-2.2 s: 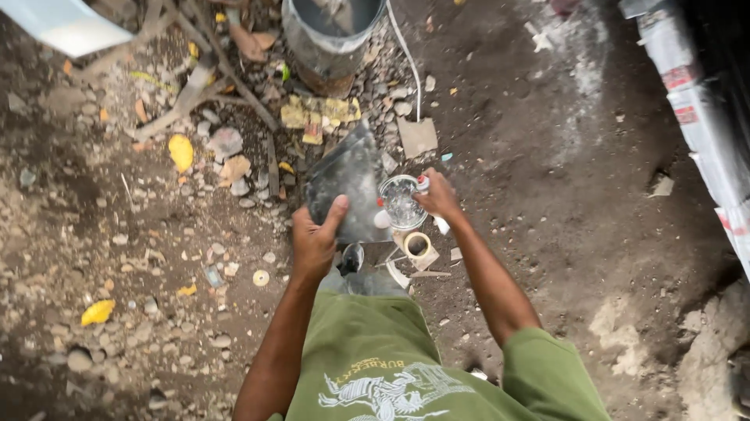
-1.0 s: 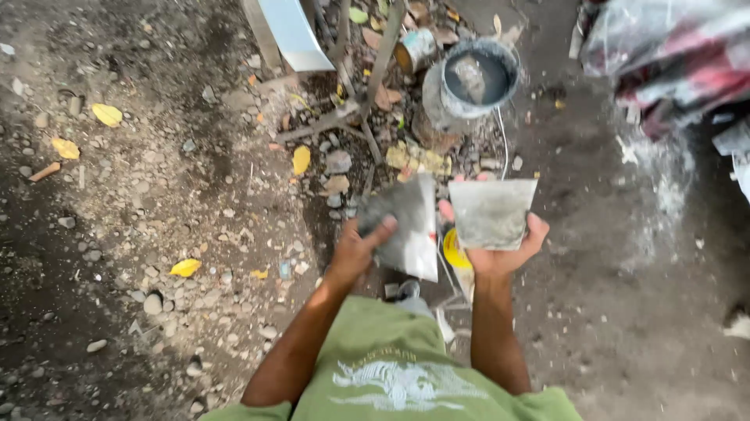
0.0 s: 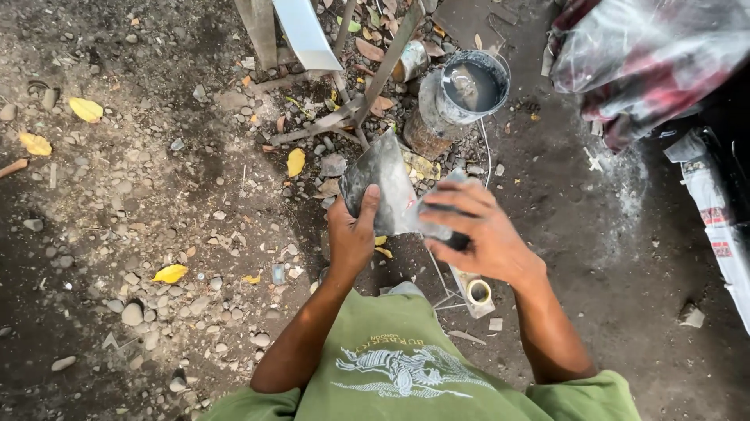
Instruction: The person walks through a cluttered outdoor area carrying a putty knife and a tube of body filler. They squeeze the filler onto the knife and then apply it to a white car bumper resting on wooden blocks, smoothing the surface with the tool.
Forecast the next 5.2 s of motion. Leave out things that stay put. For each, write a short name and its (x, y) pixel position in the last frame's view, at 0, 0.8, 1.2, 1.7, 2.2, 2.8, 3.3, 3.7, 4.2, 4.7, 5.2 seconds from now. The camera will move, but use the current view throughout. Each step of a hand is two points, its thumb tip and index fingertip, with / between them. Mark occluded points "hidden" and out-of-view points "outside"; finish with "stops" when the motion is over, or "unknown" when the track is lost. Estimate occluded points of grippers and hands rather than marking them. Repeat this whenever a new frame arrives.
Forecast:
large metal mixing plate: (382, 187) (374, 188) (376, 191) (394, 192) (396, 191) (397, 197) (380, 190) (378, 194) (376, 193) (369, 194) (363, 188)
putty scraper with black grip: (445, 213) (452, 213) (431, 220) (474, 215) (460, 211) (457, 212) (447, 232) (450, 218) (441, 216) (442, 214) (425, 215)
left hand: (374, 191)/(376, 206) (362, 195)/(367, 210) (367, 193)/(371, 206) (383, 195)/(384, 215) (390, 198)/(391, 214) (385, 207)/(382, 227) (372, 200)/(376, 210) (365, 203)/(371, 210) (370, 199)/(374, 207) (351, 192)/(356, 193) (355, 196)/(362, 209)
right hand: (433, 248)/(424, 219) (435, 246)/(429, 220) (427, 257)/(421, 231) (454, 257)/(445, 228) (447, 254)/(439, 226) (442, 249)/(436, 222) (442, 266)/(433, 244) (452, 256)/(440, 234) (439, 255)/(428, 231) (434, 242)/(426, 218) (427, 254)/(415, 230)

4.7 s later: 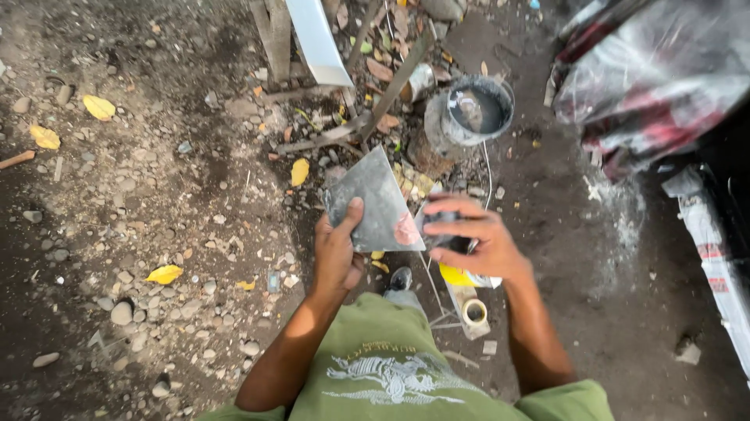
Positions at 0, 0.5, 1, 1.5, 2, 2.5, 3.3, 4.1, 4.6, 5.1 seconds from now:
large metal mixing plate: (375, 203) (370, 197) (358, 196) (339, 196) (323, 188) (279, 164) outside outside outside outside
putty scraper with black grip: (445, 227) (430, 227) (413, 218) (408, 227) (385, 212) (348, 180) outside outside outside outside
left hand: (357, 201)/(362, 202) (362, 204)/(367, 217) (349, 196)/(354, 191) (334, 203)/(342, 216) (318, 194)/(325, 202) (269, 176)/(280, 180) outside/(199, 13) outside outside outside
right hand: (436, 254)/(430, 230) (429, 265)/(419, 241) (407, 260)/(402, 233) (402, 261)/(396, 239) (378, 258)/(367, 232) (352, 216)/(337, 191) (229, 4)/outside outside outside outside

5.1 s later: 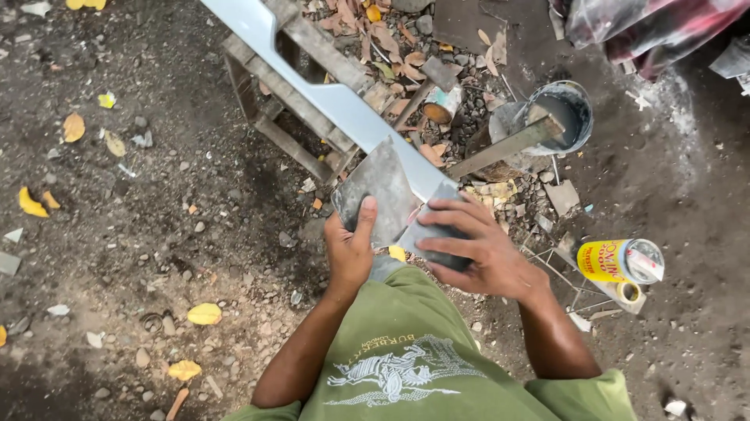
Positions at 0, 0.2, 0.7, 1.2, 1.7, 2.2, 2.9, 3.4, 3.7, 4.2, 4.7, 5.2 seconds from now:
large metal mixing plate: (377, 195) (386, 159) (379, 73) (335, 64) (352, 123) (338, 138) (357, 89) (358, 96) (359, 95) (359, 102) (346, 133) (361, 102)
putty scraper with black grip: (438, 228) (439, 184) (408, 130) (377, 89) (351, 161) (362, 186) (373, 169) (385, 163) (384, 164) (370, 176) (367, 162) (374, 166)
left hand: (371, 202)/(374, 200) (368, 162)/(369, 157) (371, 76)/(374, 92) (325, 56)/(329, 64) (341, 119)/(324, 134) (341, 128)/(324, 135) (357, 84)/(350, 92) (359, 89)/(357, 94) (358, 90)/(357, 94) (355, 96)/(344, 104) (346, 126)/(335, 130) (359, 97)/(348, 103)
right hand: (435, 265)/(424, 239) (432, 223)/(428, 191) (388, 159)/(388, 129) (341, 108)/(354, 82) (320, 170)/(334, 155) (332, 191)/(344, 180) (356, 170)/(369, 167) (370, 162)/(382, 159) (367, 164)/(379, 160) (353, 174)/(365, 172) (345, 165)/(354, 157) (355, 167)/(366, 162)

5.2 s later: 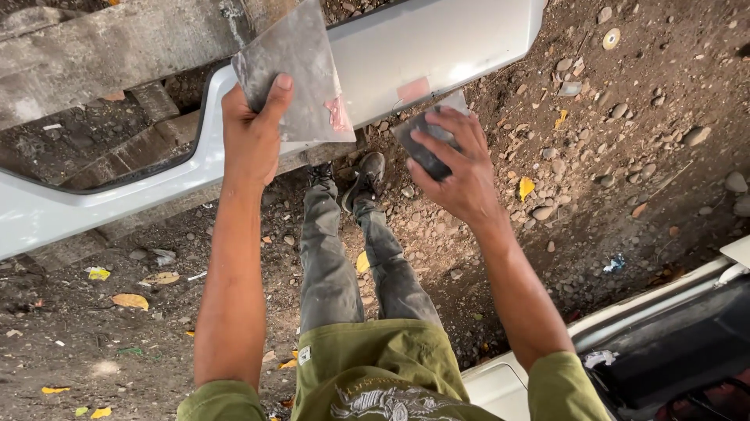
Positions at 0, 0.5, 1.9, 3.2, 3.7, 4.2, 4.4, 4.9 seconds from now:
large metal mixing plate: (296, 80) (298, 72) (334, 116) (308, 82) stops
putty scraper with black grip: (431, 134) (425, 115) (424, 163) (425, 113) (430, 128) (423, 111) (423, 117) (428, 125)
left hand: (288, 85)/(286, 108) (291, 72)/(294, 85) (327, 114)/(312, 123) (301, 82)/(305, 84) (301, 81)/(305, 84) (301, 82)/(304, 93) (301, 81)/(305, 89) (301, 81)/(306, 87)
right hand: (411, 168)/(415, 144) (401, 142)/(408, 118) (411, 201)/(407, 180) (407, 144)/(411, 119) (411, 155)/(414, 132) (407, 141)/(407, 116) (405, 147)/(407, 123) (410, 153)/(415, 129)

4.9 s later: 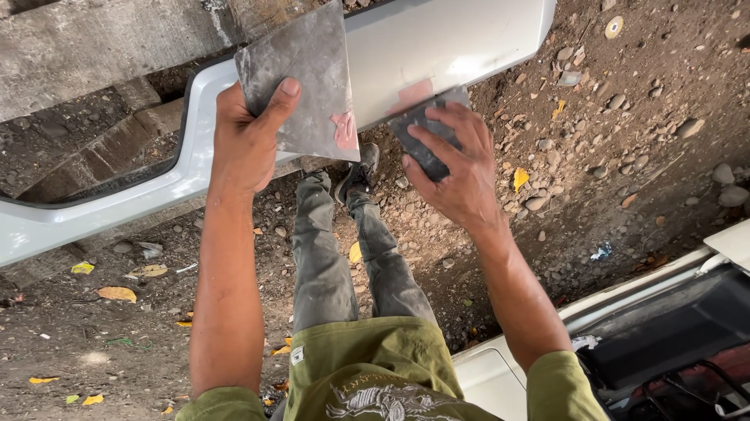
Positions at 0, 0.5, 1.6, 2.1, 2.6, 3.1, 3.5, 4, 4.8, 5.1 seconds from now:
large metal mixing plate: (300, 85) (301, 87) (299, 86) (300, 86) (301, 85) (300, 83) (308, 96) (324, 103) (311, 79) (342, 138)
putty scraper with black grip: (429, 131) (424, 110) (426, 132) (421, 121) (424, 137) (424, 126) (423, 172) (428, 162) (425, 141) (425, 189)
left hand: (294, 88)/(299, 92) (293, 88)/(297, 98) (292, 87)/(296, 88) (292, 88)/(297, 86) (293, 87)/(297, 89) (294, 85)/(298, 89) (305, 103)/(295, 131) (315, 111)/(311, 133) (304, 80)/(303, 103) (331, 151)/(322, 172)
right hand: (409, 160)/(416, 135) (405, 141)/(407, 112) (404, 160)/(410, 136) (400, 153)/(404, 127) (403, 165)/(408, 140) (401, 154)/(407, 127) (404, 200)/(408, 175) (411, 193)/(416, 168) (403, 169)/(412, 143) (412, 225)/(417, 196)

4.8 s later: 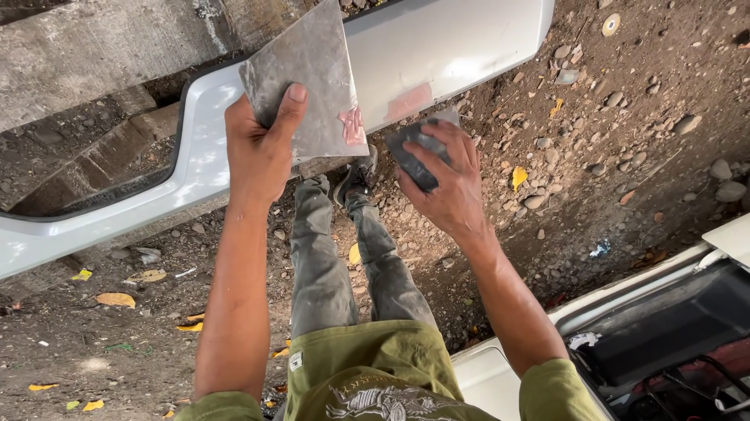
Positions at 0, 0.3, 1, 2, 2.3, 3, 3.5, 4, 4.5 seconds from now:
large metal mixing plate: (307, 87) (340, 145) (325, 144) (300, 92) (299, 90) stops
putty scraper with black grip: (423, 146) (425, 195) (432, 183) (413, 140) (416, 140) (413, 145) (420, 140) (413, 145) (420, 139)
left hand: (300, 89)/(299, 111) (328, 158)/(319, 180) (323, 150)/(312, 169) (296, 92)/(285, 115) (295, 90)/(286, 115) (298, 89)/(291, 107) stops
right hand: (402, 174)/(410, 148) (412, 232)/(416, 202) (416, 221)/(414, 202) (384, 166)/(392, 141) (388, 166)/(395, 142) (388, 169)/(397, 145) (397, 166)/(401, 142) (392, 168)/(398, 145) (398, 166)/(404, 142)

